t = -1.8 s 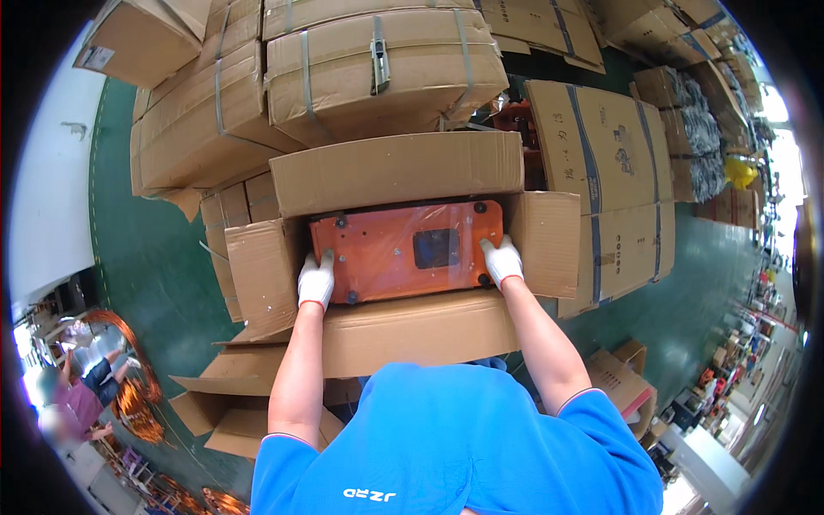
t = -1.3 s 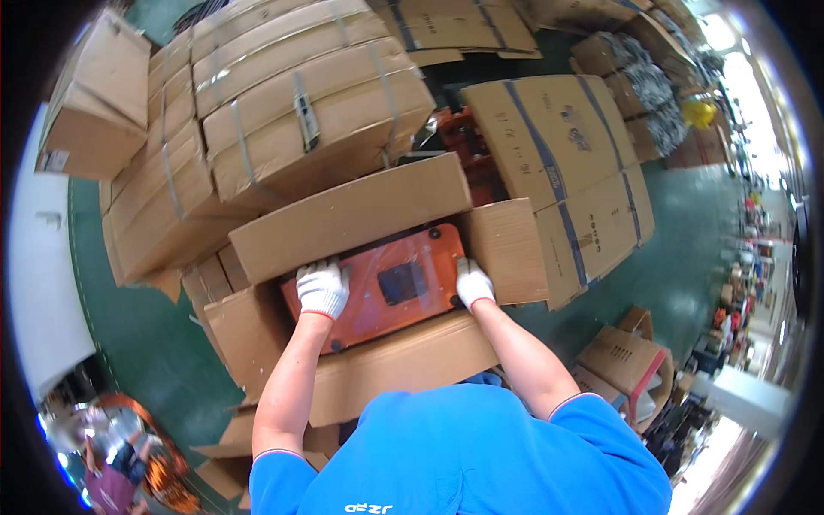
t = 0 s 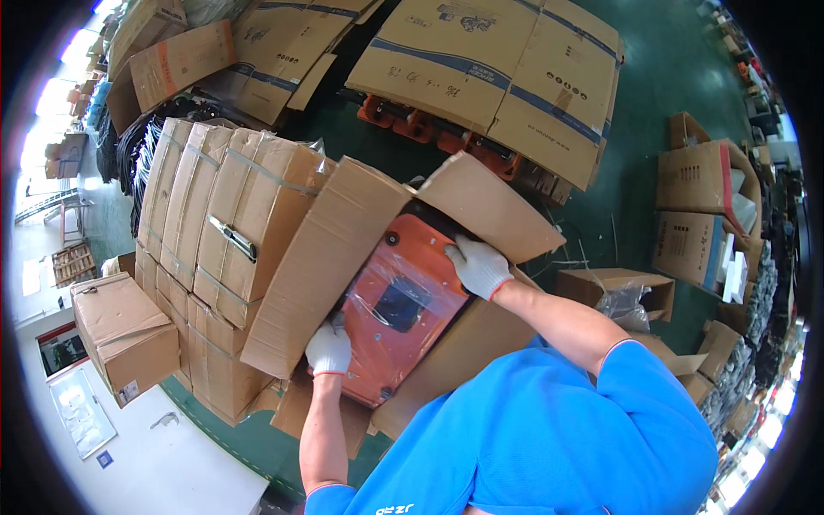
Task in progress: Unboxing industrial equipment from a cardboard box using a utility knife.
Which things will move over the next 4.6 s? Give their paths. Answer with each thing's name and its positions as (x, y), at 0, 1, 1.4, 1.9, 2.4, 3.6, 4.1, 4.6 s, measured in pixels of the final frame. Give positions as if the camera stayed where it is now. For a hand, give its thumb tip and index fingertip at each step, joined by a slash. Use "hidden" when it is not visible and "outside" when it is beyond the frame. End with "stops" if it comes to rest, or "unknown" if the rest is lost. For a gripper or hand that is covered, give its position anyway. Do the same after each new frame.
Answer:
orange wire feeder machine: (397, 309) (411, 313) (406, 314) (416, 317) (419, 314) (442, 348) (424, 412) (372, 398)
large clear plastic bag: (393, 309) (407, 317) (403, 317) (411, 320) (414, 316) (424, 352) (401, 427) (364, 418)
left hand: (337, 315)/(331, 318) (352, 317)/(345, 314) (348, 314)/(338, 305) (350, 311)/(342, 308) (350, 288)/(345, 307) (397, 351)/(367, 358) (419, 440)/(382, 463) (416, 416)/(403, 445)
right hand: (448, 249)/(456, 249) (473, 299)/(476, 284) (469, 296)/(466, 270) (467, 290)/(471, 277) (460, 277)/(466, 276) (490, 323)/(500, 323) (540, 336)/(528, 327) (411, 275)/(407, 265)

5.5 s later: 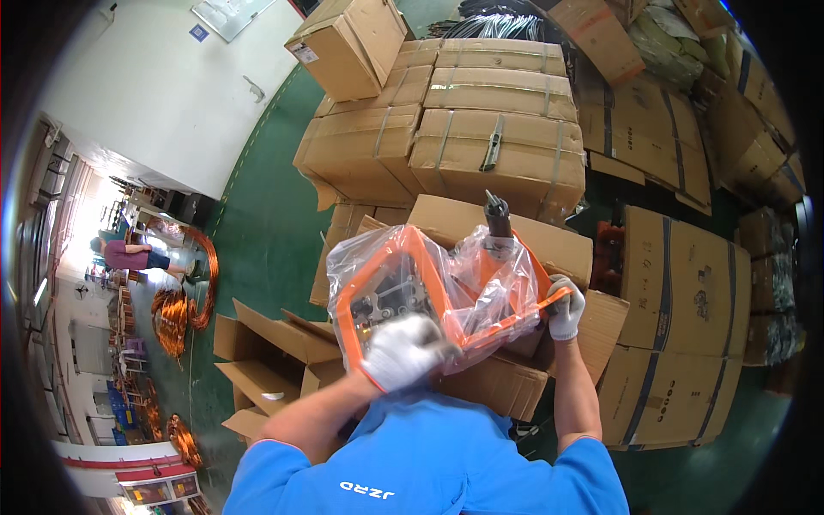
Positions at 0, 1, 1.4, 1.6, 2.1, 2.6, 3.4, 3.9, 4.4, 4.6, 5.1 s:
orange wire feeder machine: (440, 294) (457, 301) (452, 278) (448, 291) (446, 281) (438, 293) (426, 291) (426, 293) (429, 296) (443, 301) (433, 313)
large clear plastic bag: (425, 294) (451, 298) (439, 283) (437, 296) (437, 287) (427, 296) (421, 296) (446, 295) (442, 295) (460, 294) (452, 306)
left hand: (450, 348)/(434, 342) (375, 297)/(374, 301) (412, 340)/(403, 338) (407, 357)/(400, 349) (437, 356)/(422, 360) (442, 360)/(429, 364) (445, 362)/(431, 361) (444, 362)/(428, 365) (441, 374)/(430, 367) (389, 369)/(371, 359) (367, 348)/(374, 344)
right hand: (565, 289)/(551, 293) (573, 311)/(570, 292) (559, 269)/(537, 255) (567, 273)/(537, 263) (552, 259)/(538, 262) (492, 288)/(500, 245) (509, 292)/(510, 282) (555, 283)/(536, 279) (494, 285)/(491, 272) (520, 283)/(513, 269) (513, 256)/(500, 242)

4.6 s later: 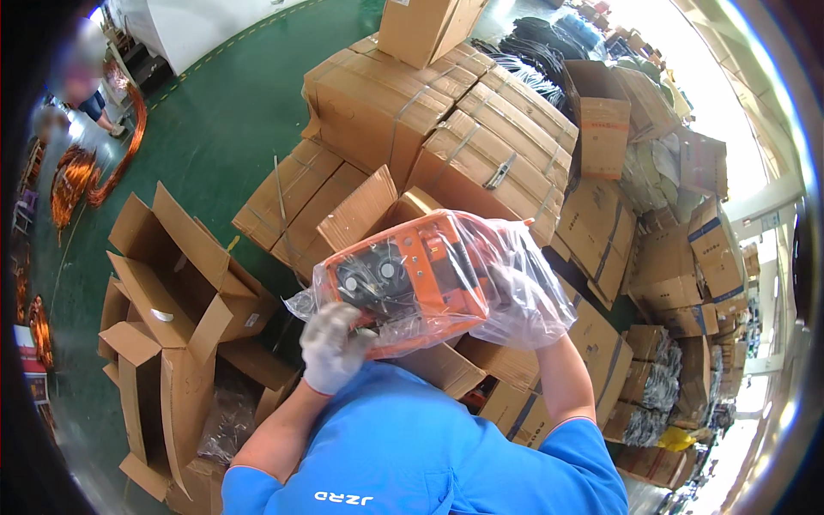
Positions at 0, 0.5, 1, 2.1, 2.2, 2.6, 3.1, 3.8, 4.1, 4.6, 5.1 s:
orange wire feeder machine: (418, 281) (417, 289) (417, 293) (401, 286) (395, 292) (436, 305) (464, 355) (443, 396) (437, 413) (474, 473) (491, 510)
large clear plastic bag: (438, 281) (439, 289) (439, 295) (422, 290) (417, 295) (434, 318) (128, 334) (132, 262) (180, 325) (186, 297) hidden
left hand: (370, 330)/(357, 314) (317, 300)/(318, 298) (319, 300)/(318, 296) (340, 316)/(348, 317) (339, 313)/(347, 314) (304, 286)/(308, 284) unknown
right hand: (502, 292)/(491, 278) (523, 269)/(505, 254) (503, 307)/(495, 294) (454, 260)/(438, 254) (455, 269)/(442, 266) (497, 292)/(493, 299) (526, 346)/(527, 356) (502, 411)/(495, 424) (480, 431)/(473, 442) (504, 497)/(496, 500) (503, 514)/(499, 511)

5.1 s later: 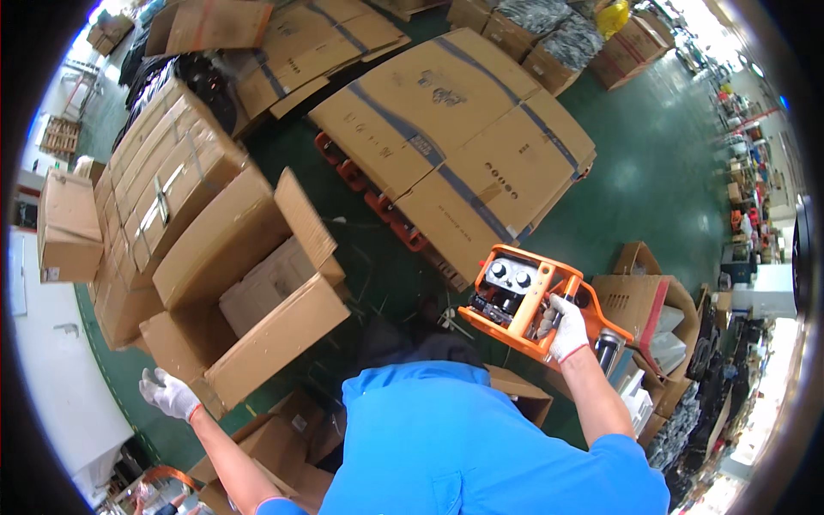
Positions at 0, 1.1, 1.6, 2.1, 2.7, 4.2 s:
orange wire feeder machine: (538, 306) (581, 265) (646, 265) (671, 213) (643, 121) (490, 41)
left hand: (155, 371)/(144, 372) (488, 234)/(483, 225) (565, 238)/(558, 234) (663, 214)/(656, 218) (653, 134)/(648, 138) (519, 35)/(510, 41)
right hand: (554, 294)/(548, 296) (602, 259)/(600, 263) (651, 259)/(650, 261) (679, 209)/(680, 212) (652, 122)/(647, 123) (507, 32)/(503, 38)

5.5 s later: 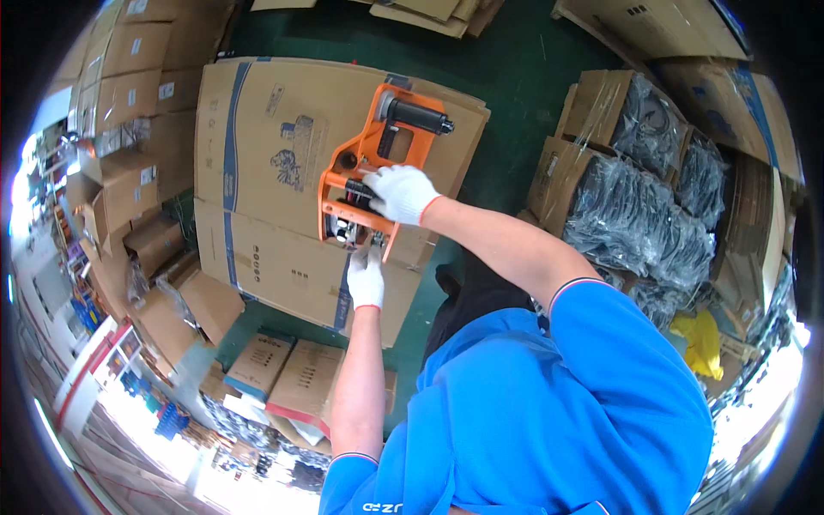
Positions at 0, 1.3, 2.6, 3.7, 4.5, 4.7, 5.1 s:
orange wire feeder machine: (377, 167) (340, 206) stops
small clear bag of parts: hidden hidden hidden (144, 164) (144, 164) (150, 158) (113, 183)
left hand: (376, 246)/(377, 247) (382, 391)/(383, 387) (279, 372)/(283, 371) (116, 265)/(117, 261) (151, 176)/(157, 163) (154, 163)/(157, 157) (115, 186)/(118, 185)
right hand: (380, 199)/(380, 184) (420, 312)/(426, 306) (271, 318)/(277, 308) (116, 228)/(131, 214) (124, 220)/(135, 226) (122, 227)/(132, 226) (105, 230)/(102, 228)

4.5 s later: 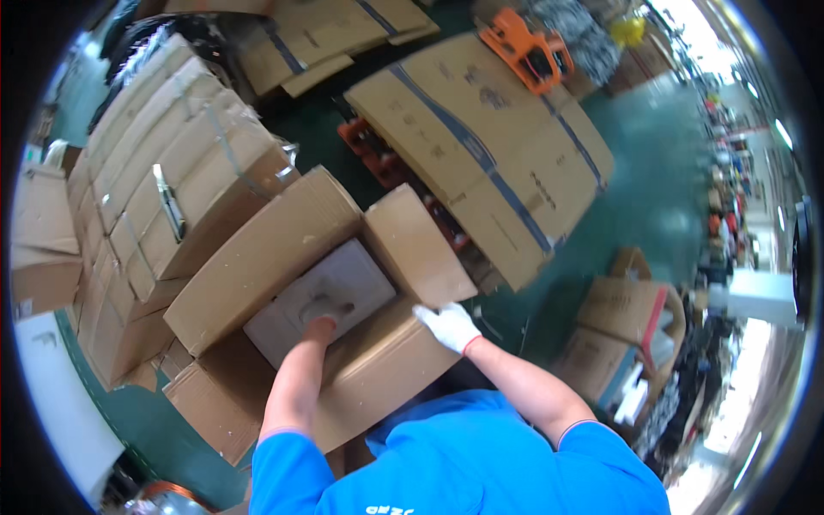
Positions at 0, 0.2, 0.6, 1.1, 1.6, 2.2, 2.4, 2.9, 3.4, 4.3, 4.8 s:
open cardboard box: (322, 315) (322, 315) (322, 315) (322, 315) (322, 315) (322, 315) (326, 289) (339, 240) (517, 263) (584, 380) (590, 378)
white foam tray: (322, 299) (322, 299) (322, 299) (322, 299) (343, 295) (311, 297) (302, 287) (327, 254) (491, 242) (628, 332) (644, 225)
small clear bag of parts: (327, 291) (330, 278) (324, 307) (398, 325) (430, 298) (435, 292) (436, 289) (486, 311) (607, 407) (608, 423) (616, 418)
left hand: (354, 296)/(343, 281) (340, 283)/(333, 282) (326, 318)/(327, 317) (303, 317)/(302, 315) (288, 327)/(280, 330) (271, 305)/(266, 298) (261, 285)/(256, 279) (266, 263)/(261, 263) (447, 219)/(437, 209) (671, 305)/(676, 286) (635, 197)/(627, 189)
right hand: (423, 307)/(437, 314) (436, 310)/(447, 298) (415, 344)/(427, 310) (402, 337)/(398, 325) (442, 311)/(438, 302) (430, 296)/(432, 279) (432, 286)/(436, 271) (493, 310)/(489, 292) (588, 403)/(594, 397) (592, 418)/(599, 416) (608, 414)/(610, 416)

